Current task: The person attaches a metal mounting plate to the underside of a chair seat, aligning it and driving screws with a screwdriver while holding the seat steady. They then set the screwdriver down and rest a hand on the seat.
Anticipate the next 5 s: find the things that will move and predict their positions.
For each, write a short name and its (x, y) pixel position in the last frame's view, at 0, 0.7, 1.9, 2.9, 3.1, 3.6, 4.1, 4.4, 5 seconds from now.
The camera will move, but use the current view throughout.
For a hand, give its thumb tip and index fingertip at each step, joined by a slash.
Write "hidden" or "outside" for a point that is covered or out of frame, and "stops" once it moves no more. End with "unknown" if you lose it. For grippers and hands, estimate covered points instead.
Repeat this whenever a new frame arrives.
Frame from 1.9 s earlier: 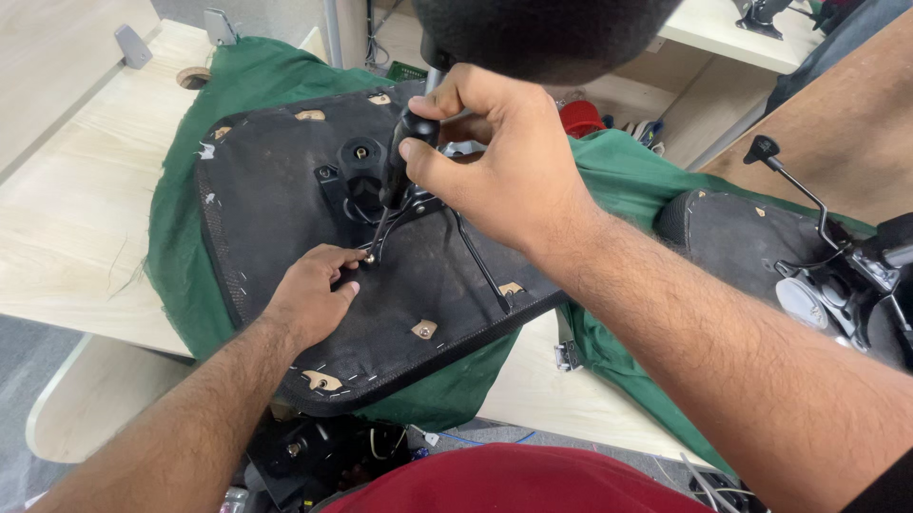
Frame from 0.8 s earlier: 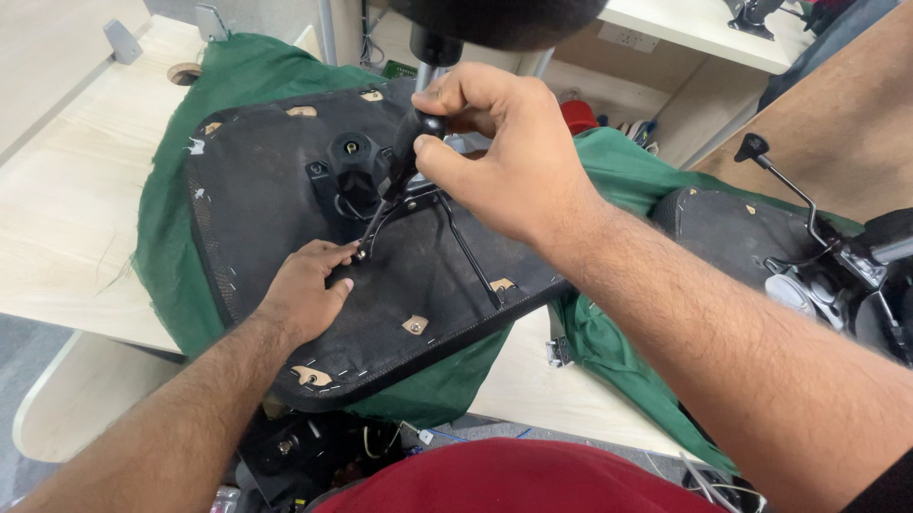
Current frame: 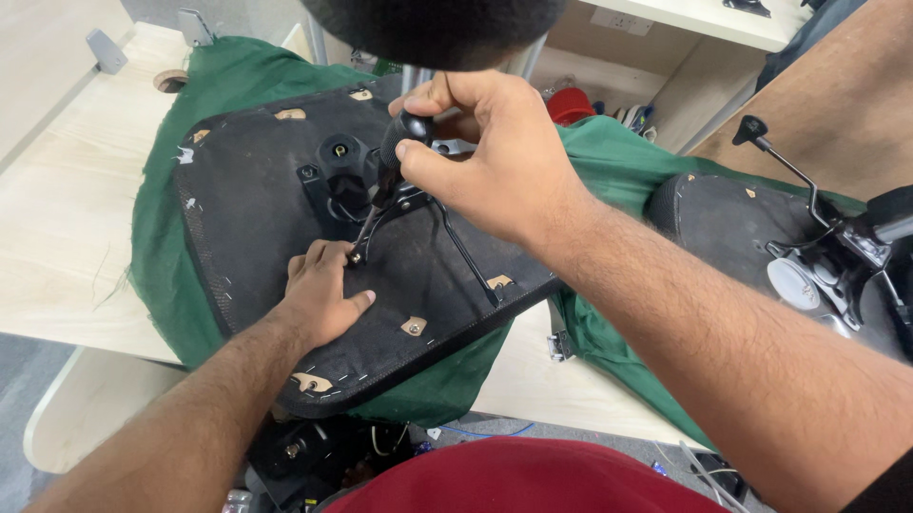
left hand: (368, 300)/(349, 248) (385, 318)/(344, 245) (383, 326)/(348, 246) (377, 303)/(351, 251) (378, 291)/(339, 234) (386, 208)/(387, 215) (389, 216)/(388, 223) (386, 219)/(377, 237) (398, 211)/(381, 187)
right hand: (401, 147)/(412, 118) (393, 157)/(413, 140) (400, 160)/(414, 138) (368, 157)/(411, 144) (370, 163)/(407, 149) (371, 156)/(410, 153) (384, 169)/(396, 126) (380, 167)/(400, 126) (390, 159)/(421, 138)

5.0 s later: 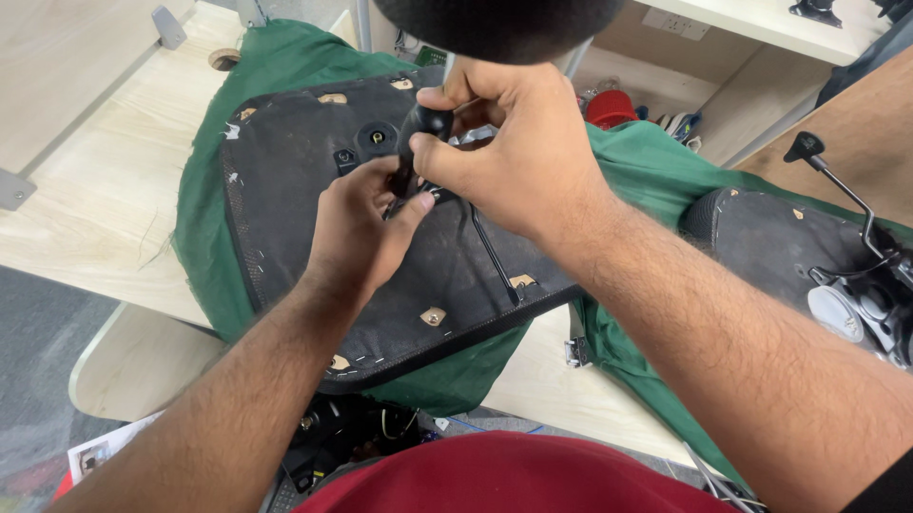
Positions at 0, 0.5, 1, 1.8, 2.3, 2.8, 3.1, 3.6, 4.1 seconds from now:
left hand: (427, 199)/(412, 174) (418, 201)/(408, 194) (361, 280)/(358, 229) (373, 279)/(355, 230) (371, 278)/(362, 231) (372, 279)/(365, 232) stops
right hand: (424, 145)/(457, 127) (428, 143)/(472, 140) (416, 138)/(438, 119) (419, 146)/(442, 99) (415, 148)/(435, 102) (420, 151)/(416, 94) (419, 151)/(448, 95) (420, 138)/(455, 116) (441, 135)/(453, 110)

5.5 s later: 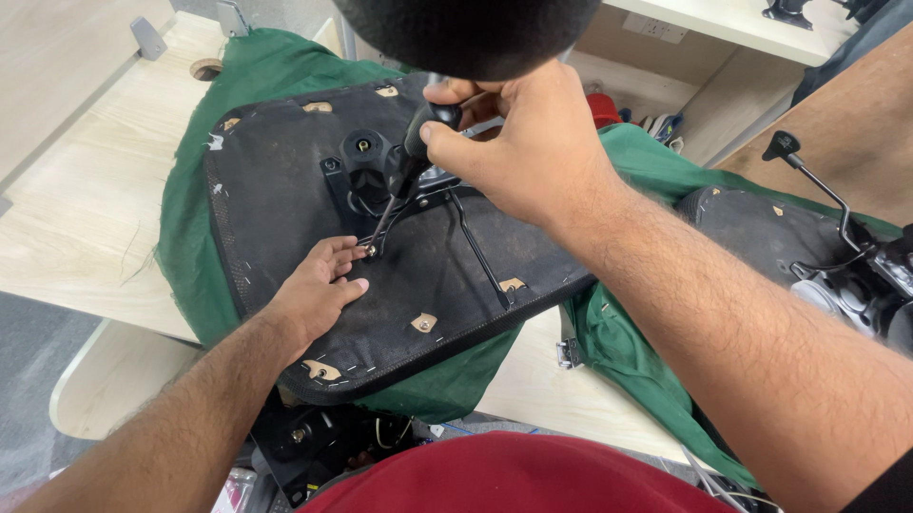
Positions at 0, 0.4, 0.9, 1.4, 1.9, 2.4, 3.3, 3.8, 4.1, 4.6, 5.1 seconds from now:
black-handled screwdriver: (409, 164) (400, 164) (401, 163) (399, 162) (388, 169) (395, 163) (395, 169) (402, 174) (413, 166) (396, 167) (391, 164)
left hand: (363, 284)/(355, 242) (364, 284)/(356, 241) (365, 284)/(355, 241) (365, 285)/(358, 241) (366, 285)/(359, 243) (366, 286)/(360, 244) (373, 293)/(366, 251) (372, 293)/(367, 252) (371, 287)/(357, 242) (371, 287)/(364, 246) (375, 241)/(366, 203)
right hand: (430, 132)/(445, 101) (405, 138)/(436, 103) (412, 140)/(433, 104) (409, 140)/(422, 111) (397, 143)/(388, 99) (408, 142)/(430, 115) (407, 137)/(445, 139) (422, 142)/(444, 132) (433, 135)/(434, 93) (420, 146)/(422, 117) (413, 152)/(407, 122)

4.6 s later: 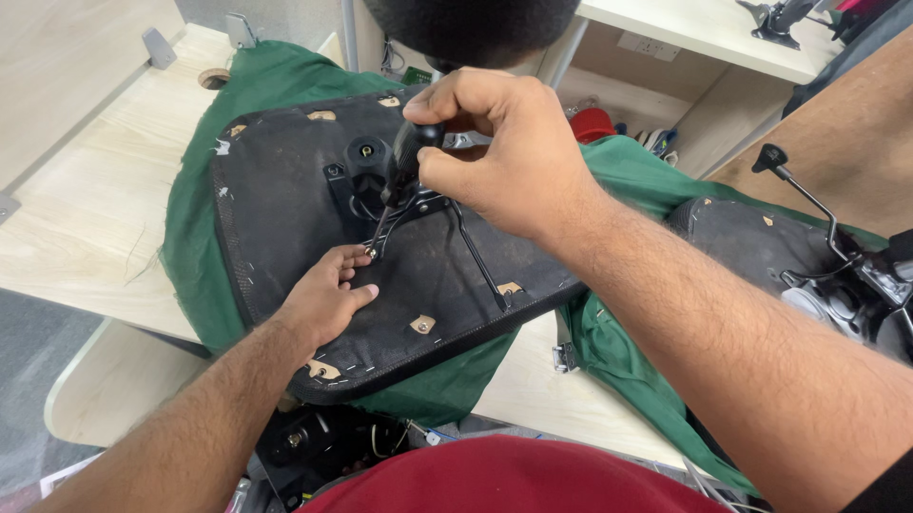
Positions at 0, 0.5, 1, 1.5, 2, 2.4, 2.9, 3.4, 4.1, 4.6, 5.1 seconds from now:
left hand: (372, 291)/(366, 252) (377, 246)/(369, 209) (392, 229)/(384, 227) (383, 235)/(386, 225) (380, 247)/(386, 242) (379, 243)/(383, 239) (382, 243)/(383, 243) (380, 244)/(380, 247) (377, 250)/(375, 251) stops
right hand: (425, 153)/(426, 125) (418, 158)/(413, 130) (397, 171)/(411, 142) (391, 171)/(395, 125) (379, 183)/(403, 152) (382, 176)/(398, 146) (403, 169)/(402, 124) (394, 169)/(422, 139) (392, 172)/(397, 141) (392, 166)/(433, 142) (396, 172)/(425, 142)

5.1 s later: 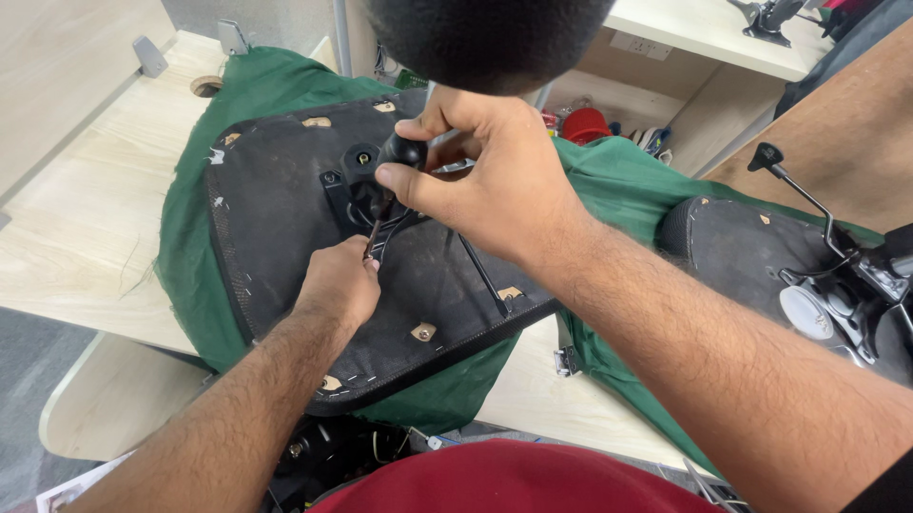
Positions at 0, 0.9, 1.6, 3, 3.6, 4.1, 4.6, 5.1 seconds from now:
black-handled screwdriver: (391, 185) (398, 184) (398, 184) (400, 184) (411, 193) (413, 192) (409, 193) (402, 191)
right hand: (392, 180)/(421, 150) (413, 166)/(441, 151) (399, 167)/(435, 142) (400, 161)/(397, 129) (411, 167)/(432, 166) (412, 159)/(428, 143) (405, 163)/(430, 145) (380, 178)/(399, 137)

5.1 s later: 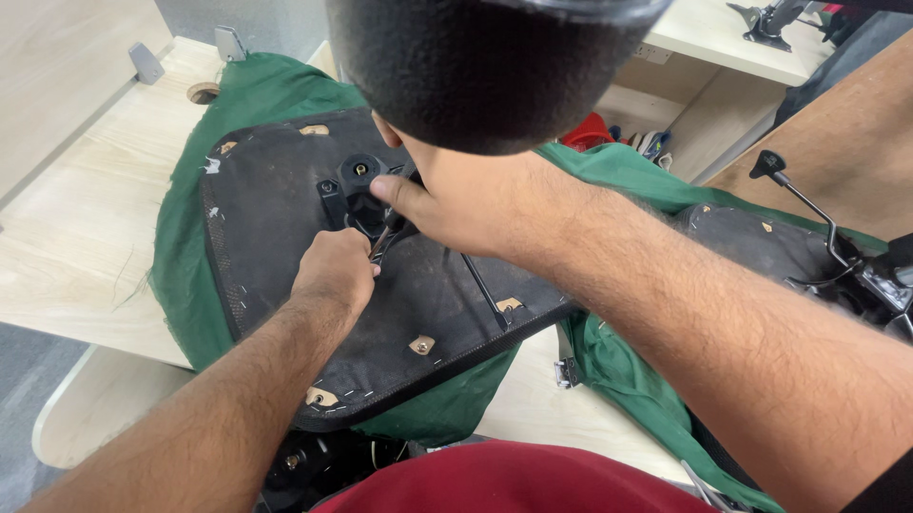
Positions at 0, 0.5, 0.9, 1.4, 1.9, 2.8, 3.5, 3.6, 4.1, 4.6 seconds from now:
black-handled screwdriver: (402, 200) (408, 195) (415, 198) (415, 200) (405, 182) (390, 171) (371, 222) (372, 224) (381, 211) (386, 200)
right hand: (379, 189)/(399, 148) (410, 194)/(402, 160) (411, 158)/(439, 171) (416, 169)/(438, 178) (391, 174)/(431, 182) (378, 176)/(395, 113) (401, 180)/(407, 183) (400, 185)/(406, 187) (392, 176)/(406, 176) (384, 159)/(398, 153)

